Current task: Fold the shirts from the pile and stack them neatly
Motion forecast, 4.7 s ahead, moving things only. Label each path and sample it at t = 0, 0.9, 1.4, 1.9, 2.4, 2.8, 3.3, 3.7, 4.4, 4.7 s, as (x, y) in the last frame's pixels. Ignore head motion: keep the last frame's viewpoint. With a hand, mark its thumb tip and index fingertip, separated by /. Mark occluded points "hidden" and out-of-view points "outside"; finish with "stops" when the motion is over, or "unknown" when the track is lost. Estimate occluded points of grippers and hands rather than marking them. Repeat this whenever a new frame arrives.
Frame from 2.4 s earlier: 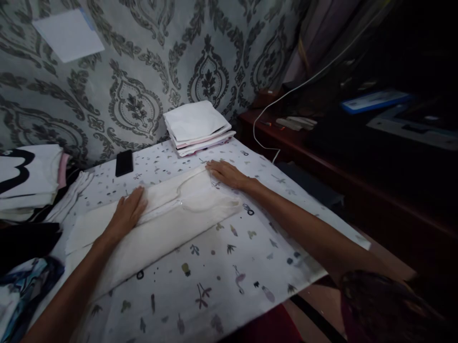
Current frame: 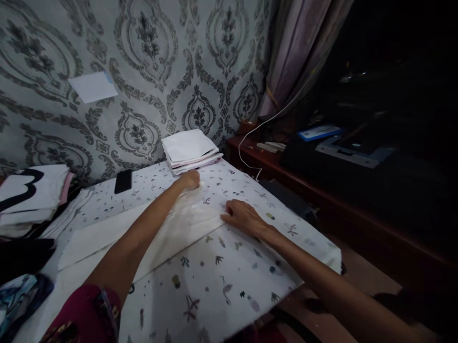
cream shirt: (156, 236) (111, 253) (119, 250) (120, 249) (127, 245) (115, 252) (115, 252) (115, 252) (115, 252) (128, 247)
left hand: (204, 178)/(202, 177) (120, 214)/(122, 208) (129, 209)/(128, 209) (128, 215)/(128, 217) (127, 213)/(131, 211) (151, 227)/(146, 207) (137, 297)/(148, 258) (143, 218)/(141, 207) (139, 217)/(141, 210) (134, 210)/(140, 207)
right hand: (224, 215)/(230, 215) (119, 264)/(113, 263) (129, 269)/(125, 272) (128, 270)/(118, 264) (140, 226)/(145, 209) (141, 226)/(144, 211) (138, 227)/(144, 212) (142, 226)/(144, 212) (120, 301)/(115, 281) (171, 241)/(179, 235)

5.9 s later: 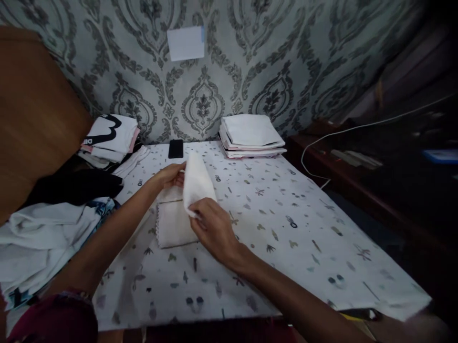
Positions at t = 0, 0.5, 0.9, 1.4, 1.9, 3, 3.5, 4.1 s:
cream shirt: (191, 198) (184, 205) (183, 205) (183, 207) stops
left hand: (191, 163)/(189, 170) (174, 176)/(173, 174) (166, 181)/(165, 177) (200, 191)/(205, 183) (187, 159)/(190, 162) (162, 172)/(163, 175) (165, 235)/(161, 219) (152, 242)/(155, 234)
right hand: (197, 214)/(190, 215) (172, 226)/(165, 229) (160, 235)/(158, 234) (167, 242)/(164, 219) (168, 235)/(166, 215) (164, 214)/(168, 194) (154, 190)/(154, 182) (155, 189)/(155, 182)

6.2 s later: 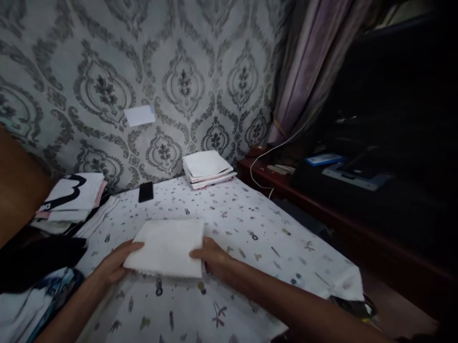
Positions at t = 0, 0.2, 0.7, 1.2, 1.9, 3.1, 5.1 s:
cream shirt: (167, 247) (187, 218) (211, 155) (205, 155) (202, 159) stops
white T-shirt with black print: (72, 194) (72, 194) (72, 194) (72, 194) (72, 194) (137, 193) (189, 254)
left hand: (149, 242)/(150, 239) (164, 218)/(163, 207) (200, 164)/(192, 153) (195, 164)/(188, 156) (156, 191)/(157, 186) (149, 204)/(150, 205) (100, 263)/(90, 265)
right hand: (189, 256)/(186, 241) (211, 220)/(206, 210) (227, 155)/(225, 151) (221, 156)/(219, 152) unknown

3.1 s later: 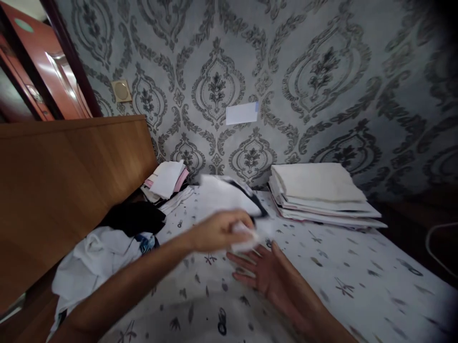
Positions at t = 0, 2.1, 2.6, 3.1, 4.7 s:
white T-shirt with black print: (228, 205) (268, 316) (252, 210) (228, 243) (228, 280)
left hand: (249, 234)/(246, 232) (177, 261)/(168, 255) (176, 180)/(172, 176) (173, 247)/(175, 236) (149, 285)/(145, 272)

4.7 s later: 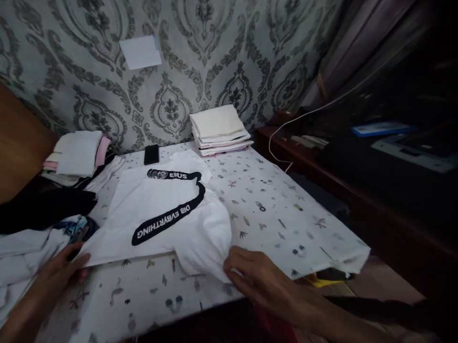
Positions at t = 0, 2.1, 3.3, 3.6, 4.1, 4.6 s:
right hand: (230, 269)/(230, 283) (204, 117)/(207, 111) (185, 162)/(184, 158) (200, 166)/(197, 164) (226, 206)/(230, 200) (229, 206)/(233, 208)

